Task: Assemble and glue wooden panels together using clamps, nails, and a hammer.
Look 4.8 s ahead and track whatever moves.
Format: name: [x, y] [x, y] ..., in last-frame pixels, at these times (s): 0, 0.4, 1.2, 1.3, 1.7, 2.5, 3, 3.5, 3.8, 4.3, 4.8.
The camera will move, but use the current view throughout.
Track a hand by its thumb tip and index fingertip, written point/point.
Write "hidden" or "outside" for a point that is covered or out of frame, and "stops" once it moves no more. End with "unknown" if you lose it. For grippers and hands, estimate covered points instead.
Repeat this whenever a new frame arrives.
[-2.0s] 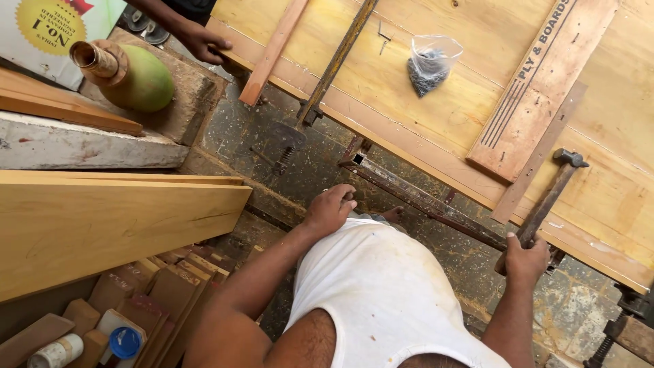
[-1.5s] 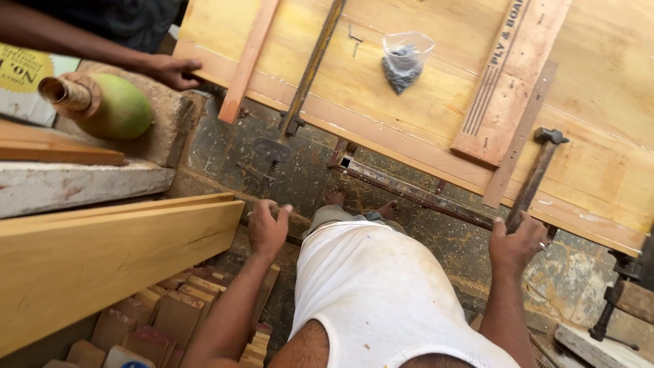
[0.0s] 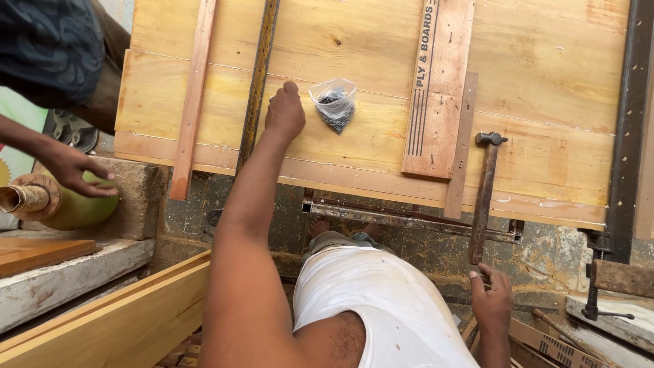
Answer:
hammer with wooden handle: [484, 194] [484, 194] [490, 183] [500, 201] [499, 356] outside outside outside outside outside hidden
clear plastic bag of nails: [334, 106] [334, 106] [368, 138] [388, 157] [468, 308] outside outside outside outside hidden hidden
left hand: [297, 103]/[292, 93] [334, 88]/[336, 62] [374, 118]/[368, 115] [393, 142]/[387, 139] [476, 298]/[471, 296] outside outside outside outside outside outside
right hand: [474, 273]/[481, 267] [480, 276]/[487, 270] [467, 233]/[478, 234] [468, 255]/[476, 255] outside outside outside outside outside outside outside

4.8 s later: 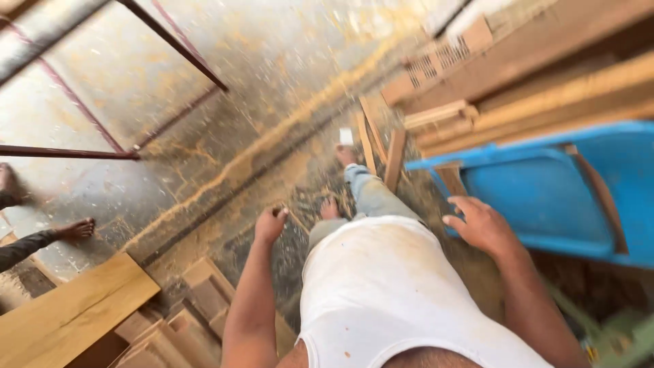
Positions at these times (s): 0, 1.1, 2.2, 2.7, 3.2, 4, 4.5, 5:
left hand: [287, 209]/[278, 211] [264, 29]/[261, 37] [269, 44]/[280, 31] unknown
right hand: [445, 219]/[451, 199] outside outside outside outside outside outside outside

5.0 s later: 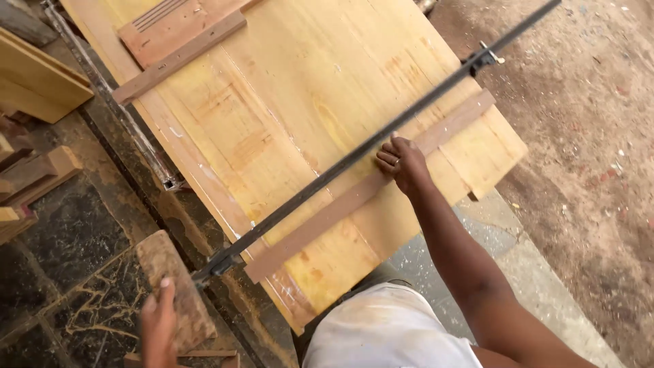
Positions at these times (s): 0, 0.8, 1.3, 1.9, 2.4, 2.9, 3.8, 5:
long black bar clamp with wooden block: [353, 158] [375, 194] [380, 307] outside outside outside outside outside
left hand: [163, 273]/[174, 289] outside outside outside outside unknown
right hand: [393, 134]/[398, 151] [467, 63]/[445, 83] [429, 161]/[400, 162] outside outside outside outside outside

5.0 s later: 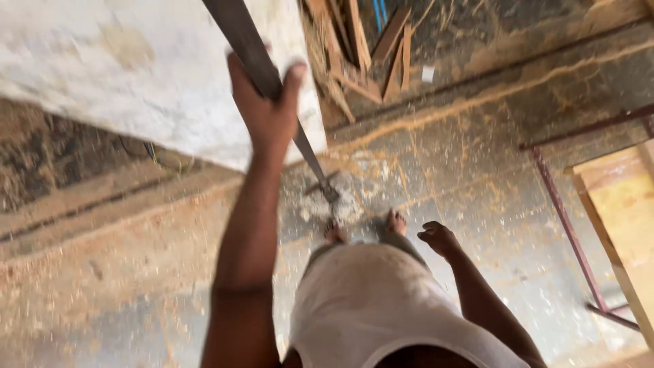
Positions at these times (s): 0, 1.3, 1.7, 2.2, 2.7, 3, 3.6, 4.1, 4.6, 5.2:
long black bar clamp with wooden block: [281, 102] [314, 23] [264, 31] [345, 88] stops
left hand: [304, 63]/[269, 43] [377, 9]/outside [338, 205]/[322, 201] [333, 163]/[319, 160] [479, 232]/[472, 219] [541, 167]/[531, 161] outside outside [625, 155]/[599, 157] [591, 166]/[578, 168]
right hand: [415, 233]/[422, 223] [340, 58]/[333, 41] [382, 117]/[381, 108] [445, 278]/[454, 280] [505, 365]/outside [552, 363]/outside [634, 330]/[620, 326] [637, 331]/[620, 325] [636, 328]/[619, 322] [644, 326]/[619, 323]

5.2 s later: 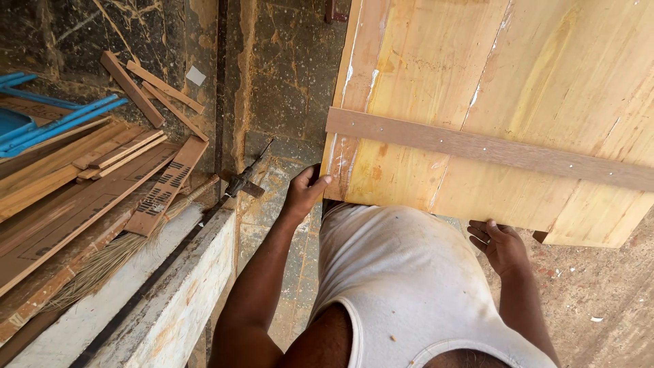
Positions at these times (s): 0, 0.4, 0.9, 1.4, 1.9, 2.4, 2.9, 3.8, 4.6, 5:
left hand: [329, 177]/[330, 170] [331, 101]/[324, 84] [355, 33]/[337, 8] [362, 29]/[354, 19] [380, 72]/outside [379, 57]/outside [476, 111]/[494, 26] [384, 33]/outside [389, 31]/outside outside
right hand: [492, 219]/[481, 219] [492, 220]/[480, 218] [488, 221]/[478, 219] [488, 220]/[479, 216] [488, 220]/[480, 217] [487, 219]/[476, 217] [484, 220]/[474, 217] [470, 215]/[464, 213] [465, 215]/[460, 213] [468, 224]/[466, 219]

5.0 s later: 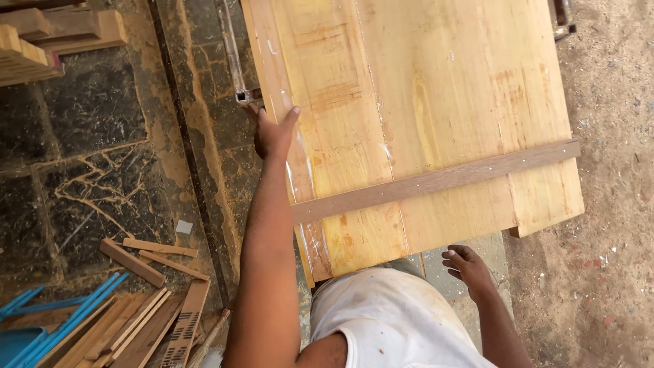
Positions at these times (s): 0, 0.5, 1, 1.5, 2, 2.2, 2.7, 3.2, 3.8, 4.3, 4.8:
glued wooden panel with battens: [409, 97] [409, 97] [409, 97] [409, 97] [409, 97] [409, 97] [409, 97] [409, 97] [409, 97] [441, 91] [424, 81]
left hand: [301, 113]/[267, 112] [302, 163]/[267, 153] [272, 267]/[265, 271] [341, 289]/[327, 291] [317, 318]/[305, 323] [309, 323]/[296, 328] [303, 299]/[295, 298] [310, 290]/[308, 282] [345, 277]/[360, 274] [336, 248]/[339, 233] [344, 230]/[350, 211]
right hand: [452, 253]/[450, 250] [452, 253]/[450, 249] [492, 260]/[488, 258] outside outside outside outside [511, 256]/[510, 253] [578, 191]/[570, 200] [570, 191]/[564, 199] [572, 179]/[557, 192]

